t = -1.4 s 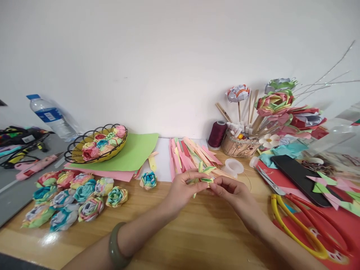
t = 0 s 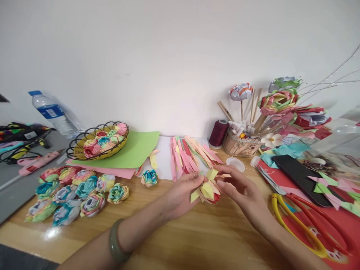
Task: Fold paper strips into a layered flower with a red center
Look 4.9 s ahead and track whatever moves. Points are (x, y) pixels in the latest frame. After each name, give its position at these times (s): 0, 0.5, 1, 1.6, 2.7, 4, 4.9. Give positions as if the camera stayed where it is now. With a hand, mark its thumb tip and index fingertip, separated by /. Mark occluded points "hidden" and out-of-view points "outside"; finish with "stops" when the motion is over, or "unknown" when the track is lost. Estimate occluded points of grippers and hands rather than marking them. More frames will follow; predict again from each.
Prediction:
layered paper flower with red center: (208, 187) (211, 192) (211, 191) (211, 196) (211, 205) (207, 212) (204, 208)
left hand: (208, 176)/(211, 179) (210, 185)/(211, 178) (207, 185)/(211, 180) (211, 188)/(214, 183) (212, 201)/(205, 194) (208, 201)/(204, 195) (204, 194)/(204, 194)
right hand: (218, 181)/(214, 170) (216, 186)/(211, 178) (218, 187)/(216, 182) (215, 188)/(217, 189) (212, 195)/(215, 196) (207, 200)/(212, 199) (209, 196)/(209, 198)

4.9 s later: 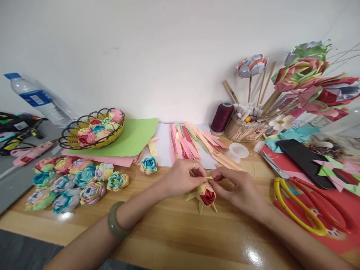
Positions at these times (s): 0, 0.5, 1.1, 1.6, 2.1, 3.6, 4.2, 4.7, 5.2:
layered paper flower with red center: (206, 193) (211, 181) (212, 172) (208, 164) (209, 167) (211, 171) (213, 163) (212, 168) (212, 165)
small green paper scrap: hidden hidden hidden hidden hidden hidden hidden (213, 170) (259, 142)
left hand: (207, 179)/(206, 180) (210, 165)/(208, 164) (214, 176)/(211, 174) (210, 173)/(207, 173) (210, 170)/(203, 170) (207, 164)/(206, 167) (205, 160)/(204, 162) (210, 165)/(206, 166) (211, 177)/(213, 160)
right hand: (212, 181)/(211, 183) (223, 179)/(216, 179) (222, 169)/(223, 171) (215, 168)/(217, 174) (217, 167)/(218, 174) (219, 178)/(215, 170) (213, 179)/(211, 172) (210, 177)/(209, 163) (257, 143)/(257, 138)

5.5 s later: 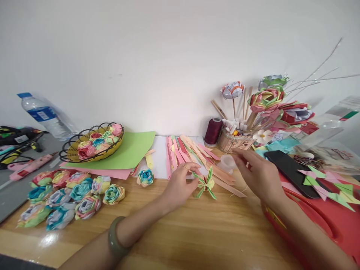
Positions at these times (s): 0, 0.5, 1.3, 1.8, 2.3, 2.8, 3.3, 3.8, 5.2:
layered paper flower with red center: (206, 184) (205, 183) (206, 198) (203, 194) (204, 196) (205, 194) (206, 187) (208, 187) (203, 179)
left hand: (196, 179)/(201, 169) (193, 179)/(203, 181) (211, 186)/(209, 185) (203, 182)/(205, 180) (203, 185)/(203, 179) (204, 184)/(202, 180) (203, 184)/(210, 178) (204, 187)/(213, 178) (204, 184)/(209, 183)
right hand: (236, 158)/(231, 150) (228, 164)/(220, 157) (208, 179)/(206, 178) (205, 180)/(202, 175) (209, 182)/(204, 178) (211, 182)/(205, 179) (217, 189)/(209, 182) (223, 191)/(214, 192) (216, 192)/(211, 195)

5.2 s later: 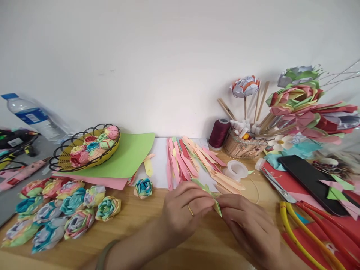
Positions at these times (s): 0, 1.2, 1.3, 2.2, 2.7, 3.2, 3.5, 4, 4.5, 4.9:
layered paper flower with red center: (209, 197) (211, 219) (210, 219) (210, 214) (205, 197) stops
left hand: (211, 205)/(217, 204) (213, 205)/(206, 203) (212, 205)/(206, 202) (207, 194)/(209, 190) (221, 217)/(213, 184) (218, 209)/(216, 190) (221, 211)/(210, 189) (221, 211)/(208, 185) (214, 200)/(205, 193) (200, 180)/(196, 183)
right hand: (225, 214)/(219, 220) (210, 203)/(214, 204) (210, 203)/(214, 205) (220, 203)/(216, 204) (224, 201)/(222, 200) (214, 199)/(216, 207) (212, 197)/(218, 208) (214, 198)/(218, 208) (212, 197)/(218, 210) (218, 194)/(224, 207)

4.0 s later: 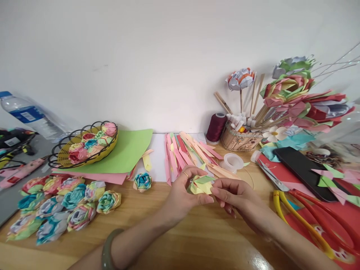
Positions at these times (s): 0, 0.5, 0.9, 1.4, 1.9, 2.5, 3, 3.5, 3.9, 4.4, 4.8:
layered paper flower with red center: (201, 185) (204, 184) (203, 185) (206, 191) (206, 190) (209, 193) (207, 193) (208, 196) (207, 197) (209, 210) (207, 213)
left hand: (217, 198)/(204, 176) (210, 189)/(202, 183) (196, 171)/(193, 174) (205, 177)/(202, 178) (207, 186)/(210, 177) (206, 187)/(210, 180) (204, 186)/(205, 182) (205, 188)/(202, 186) (206, 193)/(199, 189) (202, 196)/(196, 197) (206, 200)/(199, 195)
right hand: (210, 187)/(215, 196) (208, 186)/(215, 198) (214, 183)/(220, 195) (211, 185)/(208, 179) (214, 186)/(210, 180) (217, 187)/(212, 185) (215, 186)/(211, 186) (213, 189)/(211, 188) (210, 193)/(209, 197) (207, 198)/(206, 201) (206, 195)/(207, 198)

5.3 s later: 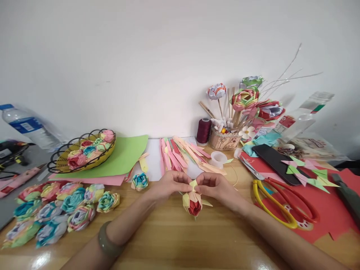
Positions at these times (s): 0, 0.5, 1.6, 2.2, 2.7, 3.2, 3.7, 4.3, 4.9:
layered paper flower with red center: (192, 201) (192, 200) (196, 203) (198, 189) (194, 182) (192, 183) (192, 182) (186, 180) (188, 183)
left hand: (195, 190)/(194, 188) (194, 189)/(192, 185) (191, 192)/(192, 191) (208, 221)/(211, 176) (206, 198)/(202, 162) (206, 193)/(202, 173) (205, 192)/(197, 169) (197, 175)/(198, 179) (190, 168)/(193, 174)
right hand: (194, 189)/(197, 189) (191, 187)/(196, 188) (198, 189)/(197, 192) (209, 180)/(206, 184) (201, 172)/(204, 185) (198, 181)/(205, 190) (197, 182)/(204, 190) (191, 182)/(198, 192) (190, 182)/(196, 192)

